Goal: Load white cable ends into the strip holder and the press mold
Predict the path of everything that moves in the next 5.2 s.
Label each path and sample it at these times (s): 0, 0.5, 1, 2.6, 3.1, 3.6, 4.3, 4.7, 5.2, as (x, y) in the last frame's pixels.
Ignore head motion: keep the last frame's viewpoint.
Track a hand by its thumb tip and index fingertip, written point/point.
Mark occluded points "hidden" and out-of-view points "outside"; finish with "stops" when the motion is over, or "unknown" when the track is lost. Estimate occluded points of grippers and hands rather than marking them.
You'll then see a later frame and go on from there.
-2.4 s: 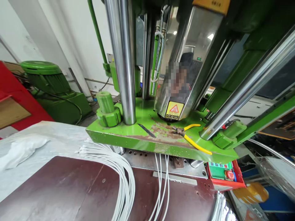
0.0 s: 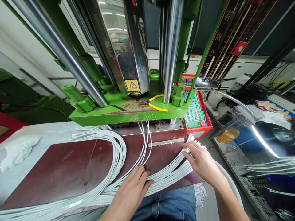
metal strip holder: (166, 142) (166, 142) (166, 142) (166, 142) (166, 142) (166, 142) (166, 142) (167, 143) (184, 154)
bunch of four white cables: hidden hidden (162, 164) (187, 176) (194, 178) (191, 182) (177, 186) (176, 186) (184, 188)
left hand: (150, 180)/(151, 175) (152, 172)/(151, 170) (151, 169)/(150, 171) unknown
right hand: (184, 151)/(181, 147) (190, 161)/(185, 157) (185, 174)/(177, 168) (187, 162)/(175, 163) (197, 156)/(178, 153) (191, 159)/(177, 150) (167, 150)/(163, 146) (171, 145)/(173, 143) (190, 155)/(181, 150)

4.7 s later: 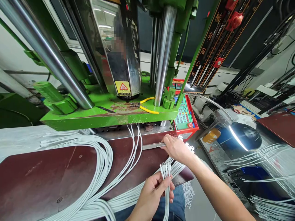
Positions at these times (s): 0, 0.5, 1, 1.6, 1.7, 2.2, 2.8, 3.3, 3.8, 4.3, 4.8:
metal strip holder: (158, 145) (177, 155) (177, 157) (179, 157) (179, 157) (181, 157) (179, 159) (182, 158) (180, 158) (176, 156) (149, 150)
bunch of four white cables: (167, 187) (173, 189) (171, 189) (173, 191) (172, 190) (175, 191) (174, 192) (174, 190) (174, 188) (175, 182) (160, 171)
left hand: (171, 175)/(173, 182) (183, 179)/(179, 194) (182, 177)/(179, 188) (179, 174)/(176, 184) (178, 175)/(176, 184) (176, 169)/(175, 178) (176, 170)/(172, 182) (169, 169)/(169, 176) (169, 168)/(166, 179) (168, 161)/(166, 171) (133, 125)/(135, 128)
right hand: (162, 147)/(163, 145) (180, 155)/(172, 152) (179, 159)/(171, 153) (181, 158)/(172, 153) (181, 159)/(172, 153) (183, 160)/(173, 154) (181, 161)/(172, 156) (183, 159)/(174, 154) (182, 159)/(173, 154) (179, 156)/(172, 153) (158, 149)/(152, 145)

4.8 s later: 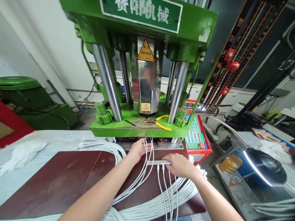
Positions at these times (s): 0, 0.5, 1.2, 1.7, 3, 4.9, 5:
metal strip holder: (161, 163) (153, 164) stops
metal strip holder: hidden hidden hidden hidden hidden (144, 131) (149, 140)
bunch of four white cables: (147, 165) (147, 164) (147, 165) (146, 164) (146, 162) (151, 157) (156, 165)
bunch of four white cables: (168, 192) (170, 183) stops
left hand: (147, 138)/(149, 141) (150, 135)/(152, 138) (149, 138)/(152, 139) (149, 139)/(150, 139) (149, 138)/(151, 139) (153, 149)/(157, 150) (160, 161)/(165, 166)
right hand: (168, 165)/(163, 161) (169, 163)/(164, 165) (157, 153)/(155, 152) (153, 158)/(159, 164) (157, 156)/(162, 164) (155, 123)/(155, 124) (162, 127)/(160, 132)

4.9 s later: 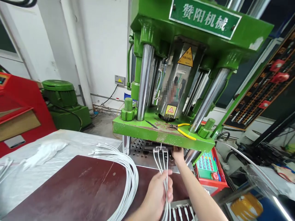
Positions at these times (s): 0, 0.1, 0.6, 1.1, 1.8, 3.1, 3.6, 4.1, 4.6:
metal strip holder: (159, 149) (163, 159) (192, 201) (195, 205) (199, 206) (226, 199) (206, 169) (177, 179) (171, 174)
bunch of four white cables: (165, 180) (170, 191) outside outside outside outside hidden hidden hidden
left hand: (167, 171)/(171, 173) (176, 188)/(180, 195) (184, 186)/(179, 200) (193, 191)/(189, 203) (200, 200)/(193, 218) outside unknown
right hand: (169, 141)/(169, 142) (176, 147)/(173, 152) (221, 197)/(209, 195) outside/(207, 203) outside/(200, 204) (228, 204)/(222, 205) (210, 179)/(208, 177) (177, 182)/(180, 180) (172, 177)/(174, 174)

